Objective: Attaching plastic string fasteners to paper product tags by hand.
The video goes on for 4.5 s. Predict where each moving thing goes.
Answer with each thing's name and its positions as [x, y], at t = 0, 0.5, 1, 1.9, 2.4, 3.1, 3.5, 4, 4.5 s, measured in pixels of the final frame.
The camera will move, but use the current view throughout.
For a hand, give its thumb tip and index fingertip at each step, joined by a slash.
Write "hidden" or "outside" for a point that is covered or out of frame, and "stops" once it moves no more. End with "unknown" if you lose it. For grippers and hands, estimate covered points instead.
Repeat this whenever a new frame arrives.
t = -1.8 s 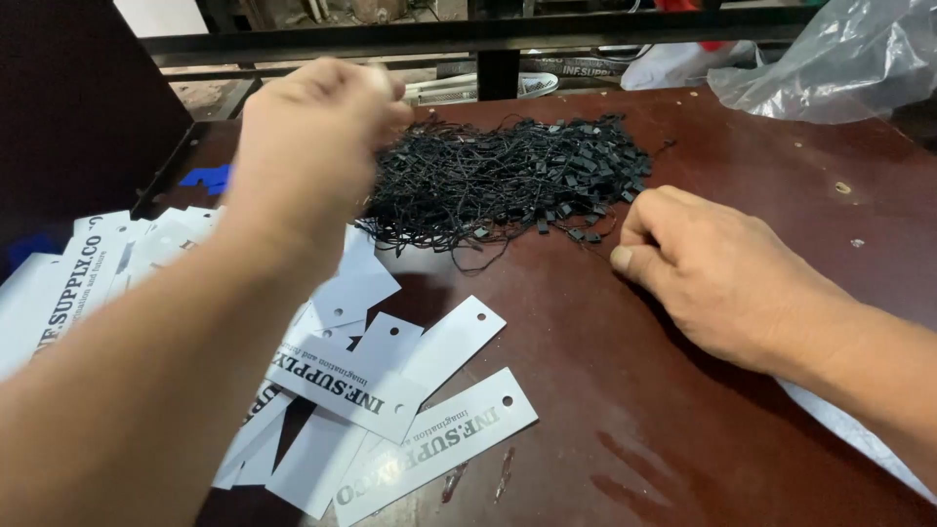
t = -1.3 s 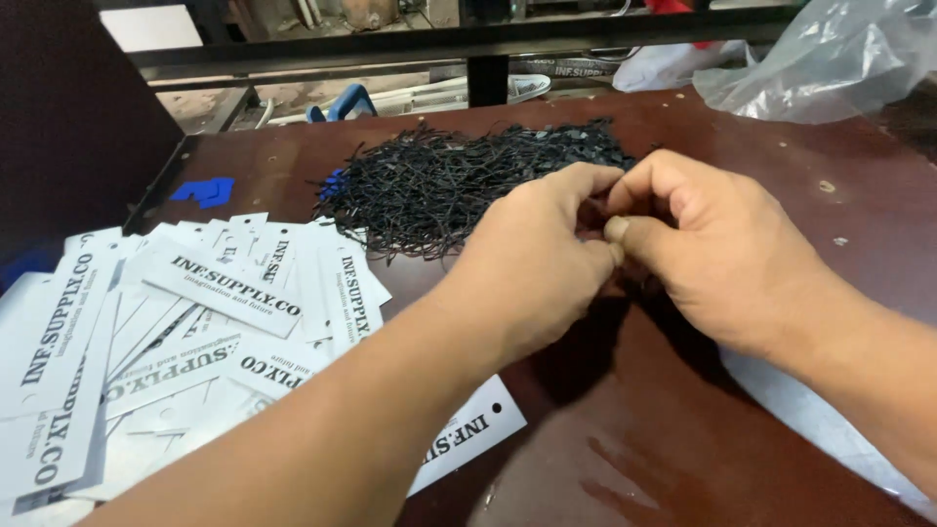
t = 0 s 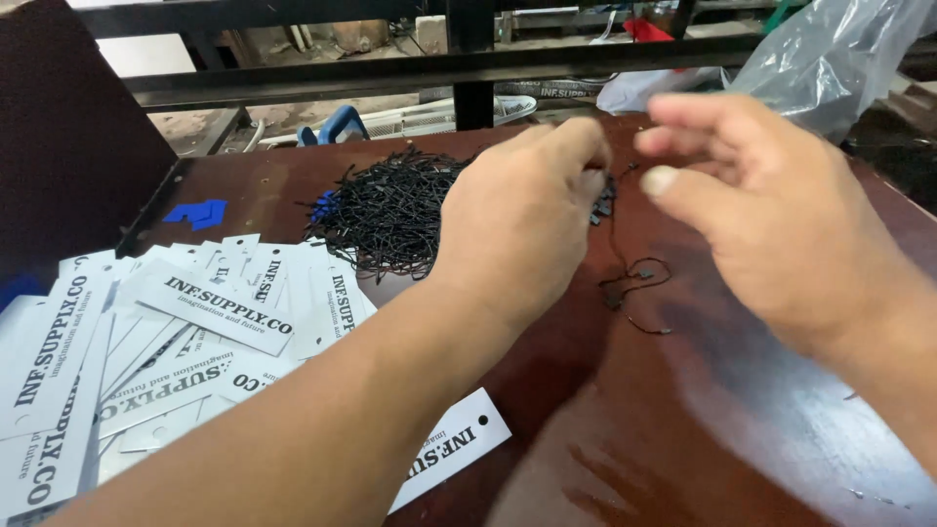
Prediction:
white paper tag: [217, 306] [217, 306] [217, 306] [217, 306] [217, 306] [217, 306] [210, 285] [461, 321] [557, 349]
black string fastener: [615, 227] [694, 256] [621, 210] [553, 278] [554, 294] [560, 272] [555, 282] [564, 280] [587, 276]
left hand: [585, 172]/[591, 178] [527, 194]/[530, 205] [480, 216]/[497, 247] [535, 275]/[527, 191] [548, 272]/[554, 204] [242, 292]/[126, 270] [170, 226]/[155, 238] [447, 263]/[440, 226] [572, 268]/[583, 273]
right hand: [656, 184]/[654, 110] [664, 185]/[643, 204] [693, 209]/[669, 212] [551, 273]/[544, 270] [543, 307]/[541, 331] [569, 280]/[575, 310] [564, 289]/[569, 317] [574, 289]/[571, 307] [588, 281]/[575, 294]

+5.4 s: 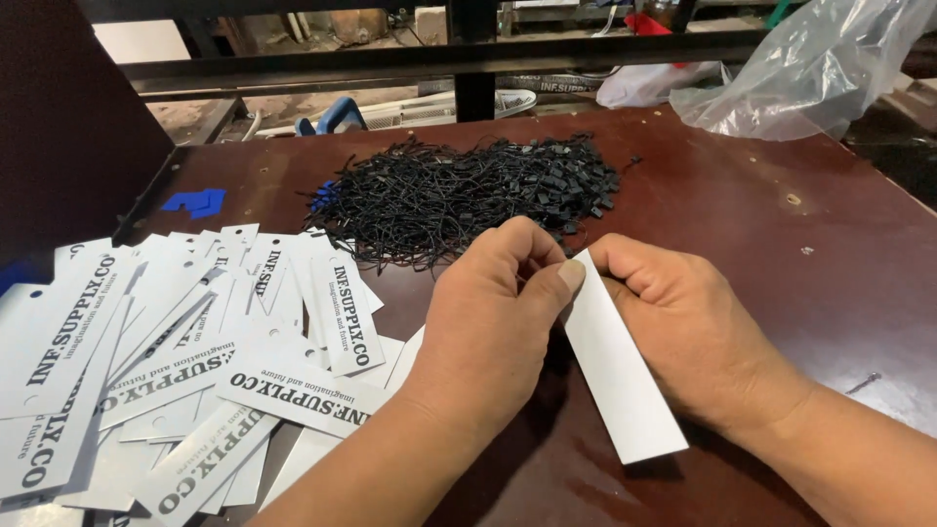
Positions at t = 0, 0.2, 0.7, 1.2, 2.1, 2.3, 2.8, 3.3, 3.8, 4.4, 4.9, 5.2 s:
white paper tag: [622, 359] [616, 356] [629, 351] [611, 314] [693, 260] [700, 259] [717, 269] [756, 214] [746, 218] stops
black string fastener: hidden hidden hidden [571, 242] [656, 198] [664, 201] [677, 211] [723, 178] [713, 179] [676, 184] stops
black string fastener: hidden hidden hidden hidden [627, 271] [627, 271] [627, 271] [701, 273] [659, 257] [632, 267] [610, 274] [614, 271]
left hand: [570, 271]/[560, 290] [567, 272]/[568, 277] [556, 266]/[546, 288] [520, 223]/[511, 249] [430, 214]/[421, 226] [459, 248]/[462, 245] [515, 271]/[529, 260] [622, 293]/[641, 293] [508, 265]/[517, 258] [430, 267]/[407, 279] [532, 291]/[495, 293] [555, 268]/[535, 269]
right hand: [584, 283]/[579, 320] [581, 283]/[576, 319] [618, 252]/[562, 299] [612, 268]/[596, 252] [689, 216]/[680, 209] [695, 214]/[698, 195] [720, 226]/[703, 214] [749, 186]/[762, 168] [781, 158]/[775, 142] [609, 254]/[591, 246] [576, 290]/[585, 272] [615, 253]/[610, 264]

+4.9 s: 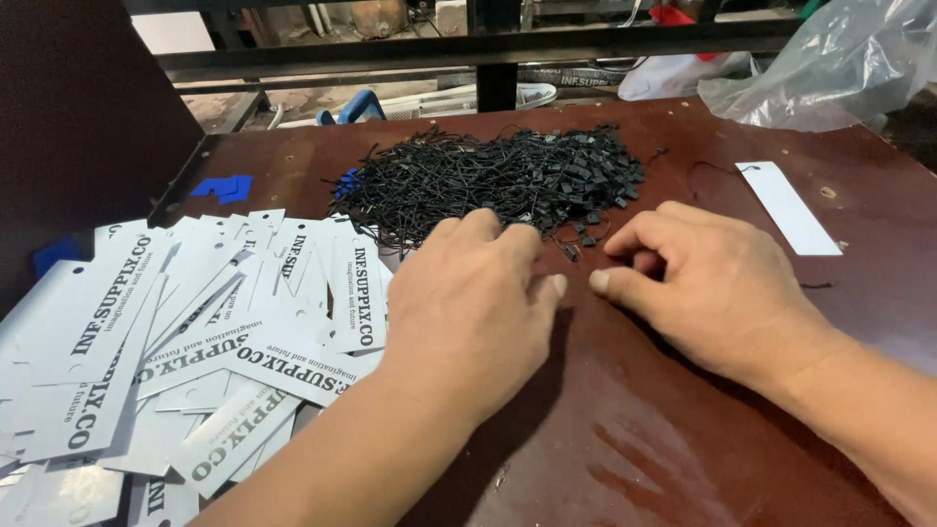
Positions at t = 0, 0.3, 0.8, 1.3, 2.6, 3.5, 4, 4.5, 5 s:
black string fastener: [638, 262] [642, 259] [669, 232] [734, 237] [658, 204] [579, 227] [581, 240] [580, 248] [510, 258]
left hand: [556, 279]/[520, 280] [580, 256]/[559, 257] [563, 233]/[558, 244] [585, 248]/[566, 253] [516, 233]/[524, 248] [441, 216]/[457, 216] [483, 224]/[482, 208] [451, 235]/[479, 215] [474, 227]/[480, 206]
right hand: [600, 279]/[610, 262] [642, 242]/[636, 254] [689, 210]/[672, 190] [727, 151]/[718, 134] [758, 173]/[748, 159] [671, 216]/[655, 190] [659, 206]/[649, 198] [527, 520]/[459, 407] [534, 261]/[525, 211]

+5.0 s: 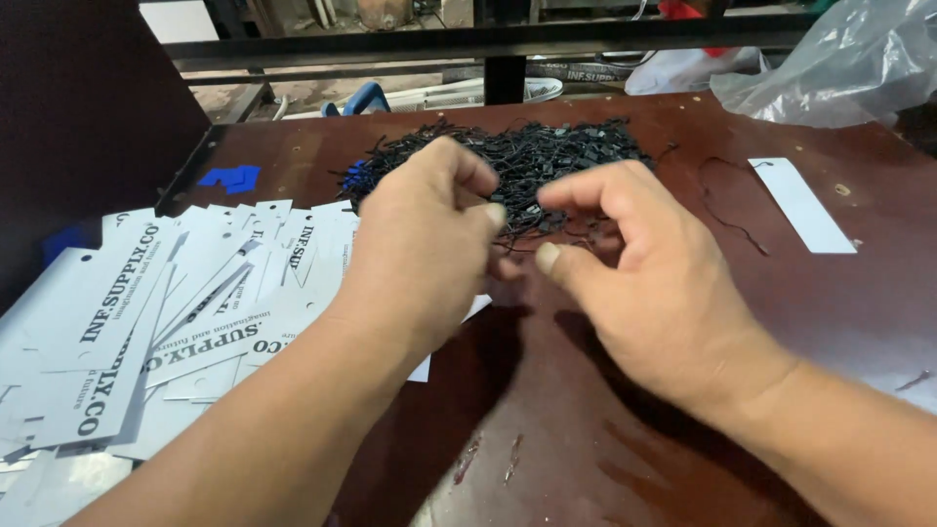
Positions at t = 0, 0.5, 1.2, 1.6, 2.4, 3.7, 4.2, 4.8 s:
black string fastener: [527, 249] [549, 244] [551, 263] [576, 234] [567, 245] stops
pile of white paper tags: [176, 340] [176, 340] [176, 340] [200, 341] [205, 320] [168, 316] stops
left hand: [488, 219]/[494, 198] [543, 220]/[543, 101] [541, 251]/[566, 164] [329, 328]/[260, 248] [260, 256]/[255, 228] [373, 278]/[340, 293] [322, 261]/[290, 281] [313, 198]/[291, 215]
right hand: [549, 253]/[541, 203] [535, 254]/[551, 254] [564, 283]/[566, 302] [580, 241]/[588, 268] [572, 251]/[579, 278] stops

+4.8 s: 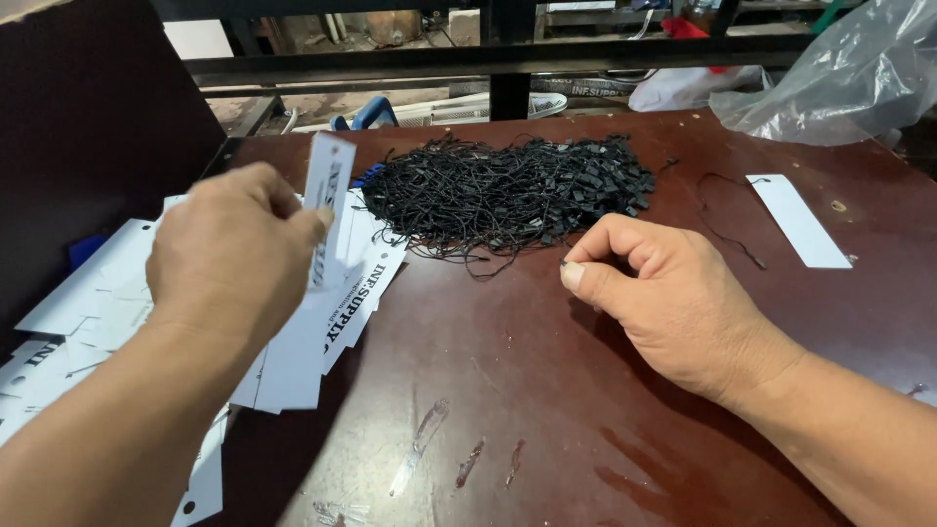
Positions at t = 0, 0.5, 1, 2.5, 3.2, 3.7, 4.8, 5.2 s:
white paper tag: [799, 221] [799, 221] [799, 221] [799, 221] [799, 221] [799, 221] [799, 221] [777, 182]
white paper tag: [325, 208] [391, 198] [533, 249] [572, 315] [583, 311] [579, 284] [848, 202] [812, 174]
black string fastener: [565, 263] [577, 248] [595, 247] [611, 280] [616, 297] [574, 225] [747, 224] [743, 232]
left hand: [323, 211]/[302, 227] [372, 212]/[390, 177] [504, 283]/[534, 247] [566, 230]/[562, 251] [579, 239]/[566, 243] [496, 217]/[503, 235] [612, 274]/[601, 291] [592, 262]/[588, 288]
right hand: [570, 271]/[576, 293] [579, 254]/[583, 272] [589, 221]/[597, 242] [578, 250]/[579, 278] [582, 243]/[567, 264] [618, 219]/[599, 243] [859, 140]/[843, 131] [773, 203]/[796, 216]

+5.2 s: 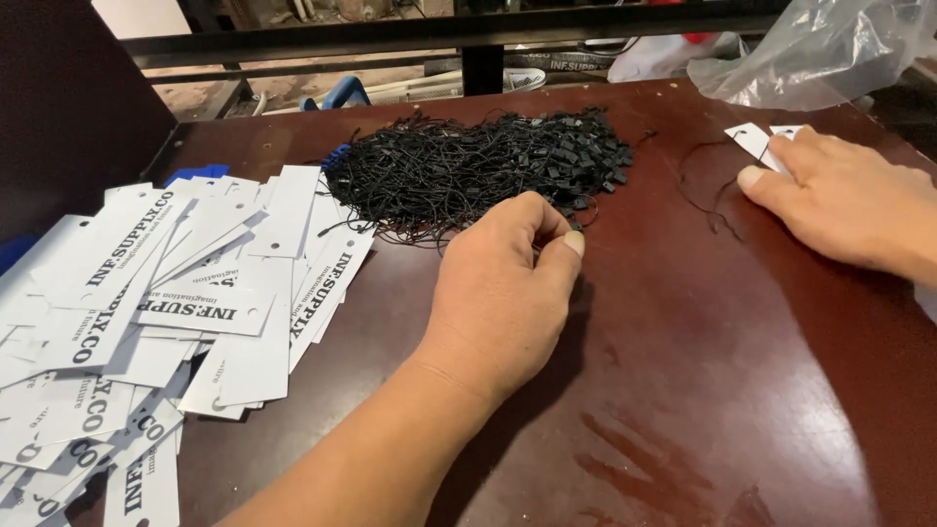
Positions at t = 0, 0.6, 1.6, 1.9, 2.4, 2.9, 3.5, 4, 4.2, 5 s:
white paper tag: [756, 145] [738, 115] [759, 128] stops
black string fastener: [688, 176] [710, 151] [707, 141] stops
black string fastener: [722, 201] [722, 188] [736, 143] stops
black string fastener: hidden hidden [547, 239] [561, 246] [585, 232] [642, 204] [772, 181] [666, 157] [658, 181] [642, 207]
left hand: [566, 238]/[563, 265] [548, 231]/[546, 255] [456, 246]/[459, 249] [458, 248]/[459, 250] [532, 260]/[539, 182] [567, 236]/[561, 246] [504, 212]/[524, 219] [605, 205]/[606, 220] [521, 227]/[530, 243] [467, 252]/[487, 203]
right hand: [751, 170]/[774, 183] [734, 140]/[763, 157] [610, 211]/[593, 208] [575, 249]/[562, 236] [601, 229]/[602, 226] [675, 181]/[666, 189] [822, 153]/[824, 131] [714, 127]/[708, 110] [766, 137]/[774, 118] [490, 254]/[468, 244]

